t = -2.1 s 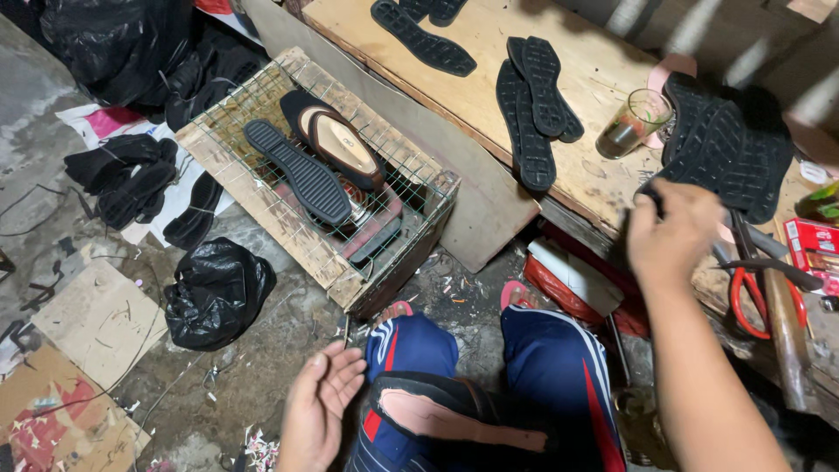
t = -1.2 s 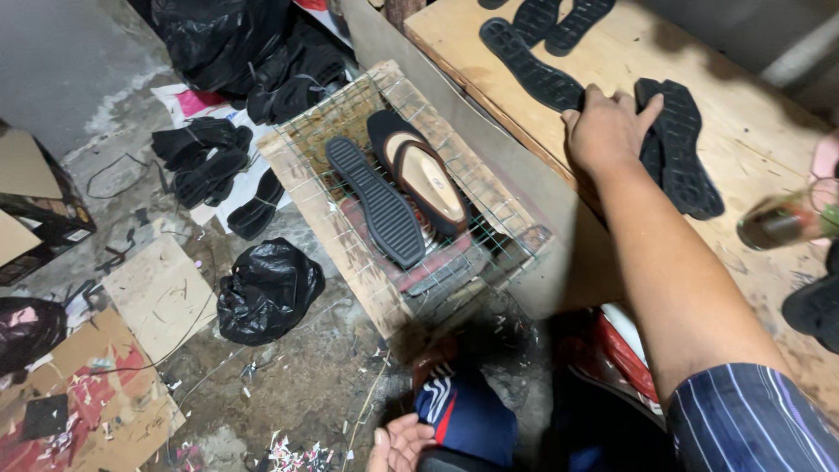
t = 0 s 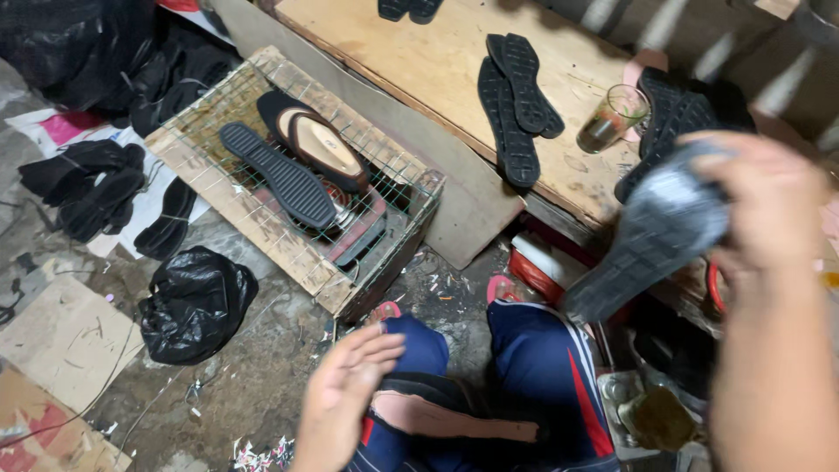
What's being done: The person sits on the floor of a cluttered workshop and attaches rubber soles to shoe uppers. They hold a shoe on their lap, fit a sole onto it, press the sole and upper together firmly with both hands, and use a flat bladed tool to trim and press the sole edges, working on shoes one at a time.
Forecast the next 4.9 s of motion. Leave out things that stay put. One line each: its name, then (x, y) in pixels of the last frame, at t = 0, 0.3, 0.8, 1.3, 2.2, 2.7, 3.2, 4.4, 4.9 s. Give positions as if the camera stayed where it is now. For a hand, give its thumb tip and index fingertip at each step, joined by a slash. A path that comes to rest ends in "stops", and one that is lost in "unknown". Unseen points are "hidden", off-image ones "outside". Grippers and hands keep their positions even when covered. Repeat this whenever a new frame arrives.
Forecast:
black rubber sole: (652, 236) (797, 145) (697, 153) (698, 152) (525, 348) (631, 356) (513, 353) (491, 354) (477, 360)
black rubber sole: hidden hidden hidden hidden (460, 300) (479, 345) (432, 325) (434, 311) (418, 309)
black rubber sole: hidden hidden hidden hidden (731, 159) (731, 159) (731, 159) (520, 327) (507, 337)
left hand: (370, 367)/(379, 332) (312, 372)/(322, 356) (333, 386)/(341, 360) (335, 373)/(342, 356) (506, 359)/(523, 314) (468, 337)/(524, 324) (483, 348)/(514, 332) (485, 336)/(499, 309) (475, 340)/(483, 311)
right hand: (706, 174)/(696, 151) outside (681, 213)/(700, 201) (647, 182)/(707, 183) (538, 427)/(527, 402) (638, 396)/(638, 361) (622, 271)/(630, 258) (585, 397)/(580, 358) (557, 407)/(553, 357)

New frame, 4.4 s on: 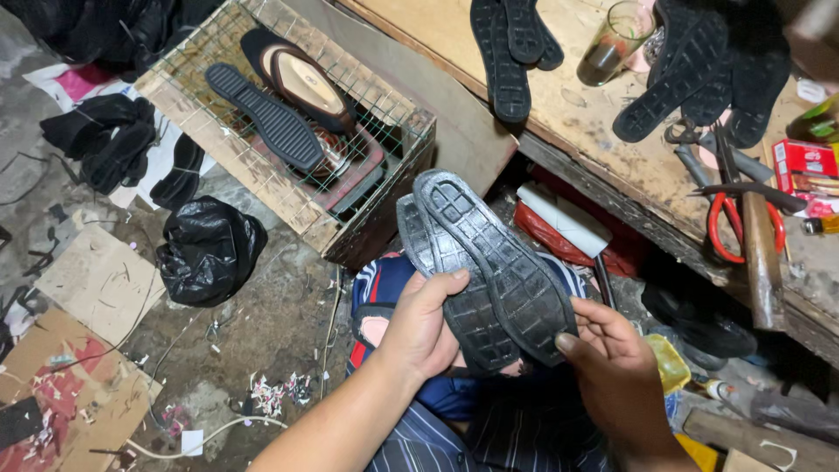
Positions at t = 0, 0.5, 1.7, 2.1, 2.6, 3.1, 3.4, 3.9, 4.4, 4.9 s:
black shoe upper with pink underside: (433, 341) (433, 341) (433, 341) (433, 341) (433, 341) (433, 341) (433, 341) (442, 341) (431, 334) (419, 322)
black rubber sole: (461, 288) (448, 294) (457, 299) (481, 292) (462, 282) (599, 216) (726, 113) (679, 135) stops
black rubber sole: (426, 256) (412, 254) (423, 255) (443, 256) (426, 251) (580, 213) (708, 138) hidden hidden hidden
black rubber sole: (498, 266) (482, 274) (489, 284) (596, 259) (725, 97) (723, 98) hidden hidden hidden hidden
left hand: (461, 274)/(479, 248) (451, 277)/(463, 251) (461, 299)/(476, 272) (453, 273)/(506, 281) (447, 279)/(462, 263) (557, 256)/(561, 218) (407, 279)/(406, 242) (392, 339)/(380, 298) (392, 339)/(376, 300) (403, 336)/(383, 303)
right hand: (566, 338)/(566, 301) (535, 346)/(537, 299) (530, 342)/(511, 319) (627, 284)/(614, 250) (740, 112)/(748, 103) (602, 230)/(606, 210) (730, 108)/(746, 101) (573, 100)/(595, 76) (514, 61)/(563, 33) (451, 19)/outside

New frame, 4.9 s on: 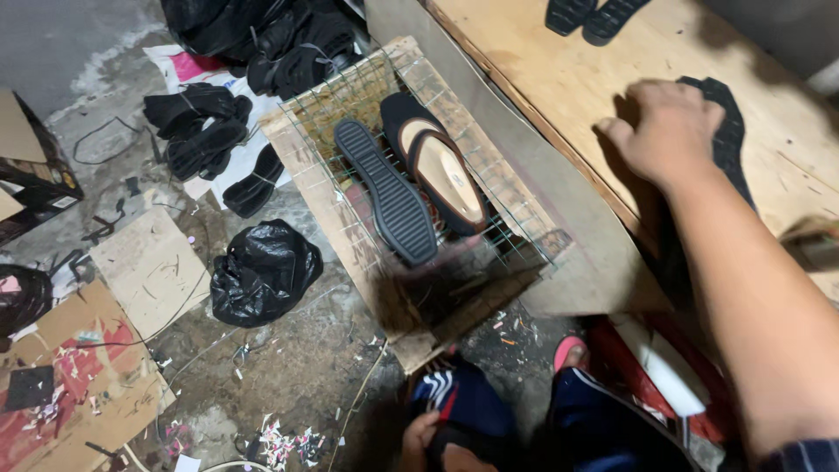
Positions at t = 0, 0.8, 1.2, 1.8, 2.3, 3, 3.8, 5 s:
black shoe upper with pink underside: (478, 454) outside outside stops
black rubber sole: (385, 191) (385, 191) (385, 191) (385, 191) (385, 191) (385, 191) (265, 210) (353, 471)
black rubber sole: (613, 17) (625, 22) (625, 250) (493, 417) (501, 411) (627, 456) (512, 269) (388, 193)
left hand: (449, 449)/(434, 398) (455, 437)/(442, 390) (421, 426)/(406, 377) (482, 447)/(488, 381) (488, 420)/(494, 367) (514, 338)/(518, 303) (200, 237)/(219, 237) (325, 432)/(370, 424)
right hand: (607, 126)/(633, 93) (650, 49)/(648, 50) (725, 317)/(682, 299) outside/(598, 429) outside/(566, 445) (713, 378)/(673, 349) (584, 248)/(552, 234) (487, 312)/(483, 293)

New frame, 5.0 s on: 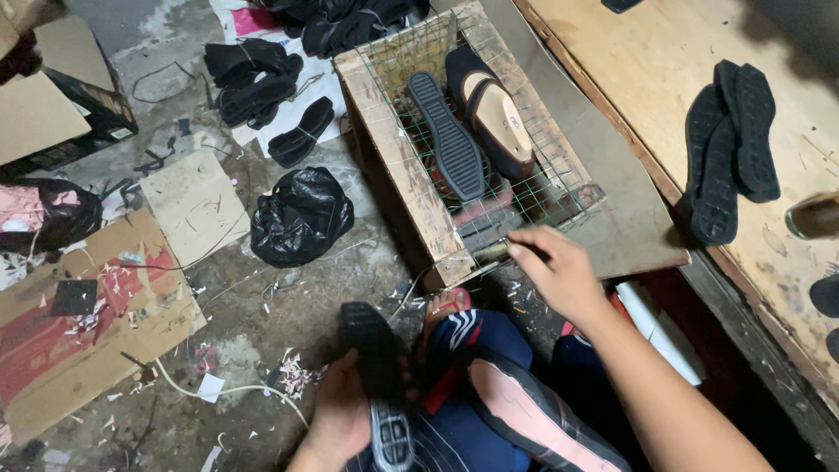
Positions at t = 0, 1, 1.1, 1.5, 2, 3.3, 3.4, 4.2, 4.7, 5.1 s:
black rubber sole: (378, 387) hidden hidden hidden hidden (365, 188) (369, 191) (369, 195) (369, 198) (406, 325)
left hand: (356, 349)/(396, 350) (442, 176)/(440, 169) (442, 173)/(441, 166) (437, 172)/(438, 165) (436, 167)/(437, 158) (386, 183)/(389, 170) (394, 183)/(397, 169) (410, 177)/(404, 164) (359, 198)/(372, 190) (381, 353)/(377, 325)
right hand: (519, 254)/(517, 238) (612, 374)/(626, 361) (611, 374)/(625, 361) (610, 372)/(625, 360) (611, 372)/(625, 360) (610, 370)/(626, 361) (610, 373)/(625, 364) (609, 374)/(625, 365) (610, 375)/(624, 363) (588, 421)/(580, 369)

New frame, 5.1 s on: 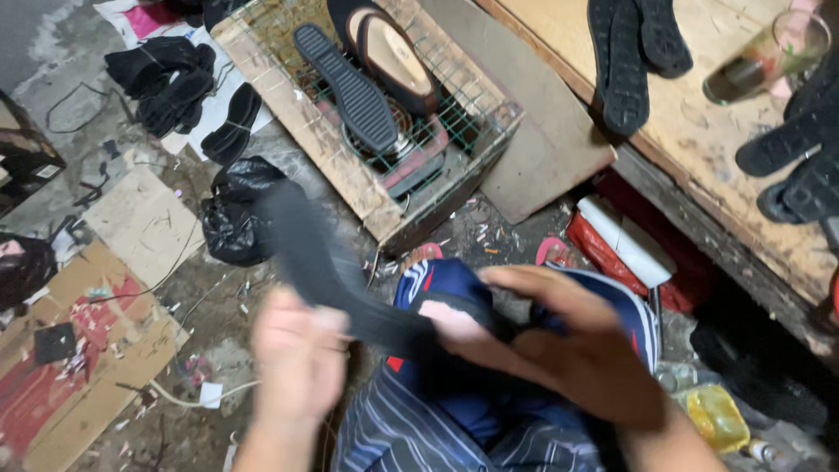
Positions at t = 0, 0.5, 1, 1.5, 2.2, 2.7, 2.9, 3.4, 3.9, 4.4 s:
black shoe upper with pink underside: (478, 338) (499, 342) (438, 323) (481, 364) (267, 233) hidden hidden hidden hidden (285, 188)
black rubber sole: (341, 288) (668, 351) (612, 378) (636, 371) (633, 339) (626, 336) (632, 340) (633, 340) (636, 336) (607, 350)
left hand: (327, 322)/(317, 296) (445, 318)/(429, 292) (461, 341)/(430, 296) (440, 426)/(461, 314) (280, 261)/(263, 237) (337, 192)/(326, 177) (339, 190)/(329, 178) (341, 186)/(330, 175) (326, 157)/(332, 154) (293, 178)/(296, 168)
right hand: (525, 336)/(511, 289) (686, 370)/(661, 340) (624, 400)/(602, 314) (636, 401)/(618, 313) (651, 325)/(630, 301) (648, 331)/(624, 305) (655, 337)/(632, 309) (658, 337)/(633, 313) (660, 341)/(635, 317) (623, 354)/(598, 330)

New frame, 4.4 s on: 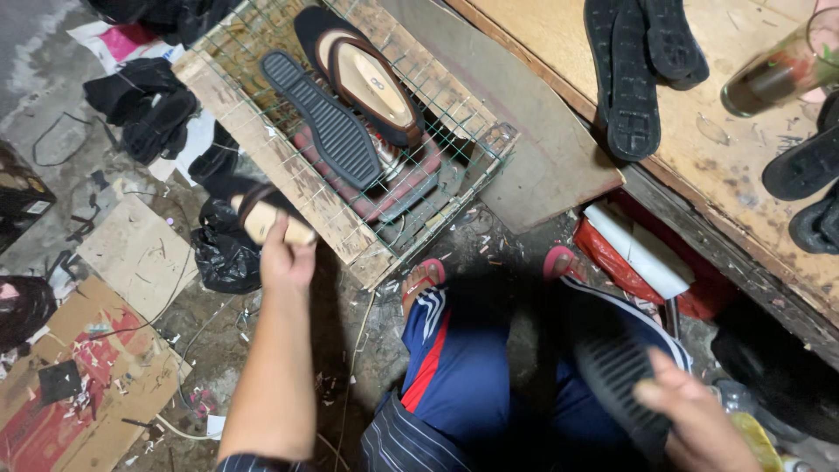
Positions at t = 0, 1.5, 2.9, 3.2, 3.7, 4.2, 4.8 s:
black shoe upper with pink underside: (273, 219) (265, 301) hidden hidden (300, 338) outside (394, 441)
black rubber sole: (623, 380) (486, 403) (664, 355) (663, 354) (644, 358) (614, 445) (558, 461)
left hand: (280, 208)/(283, 196) (326, 359)/(300, 325) (332, 193)/(312, 181) (330, 192)/(308, 180) (307, 369)/(328, 346) outside/(355, 439) (391, 414)/(352, 356)
right hand: (641, 387)/(612, 357) (499, 432)/(503, 345) (698, 385)/(655, 351) (695, 377)/(653, 352) (673, 356)/(617, 332) (657, 465)/(578, 399) (571, 466)/(561, 418)

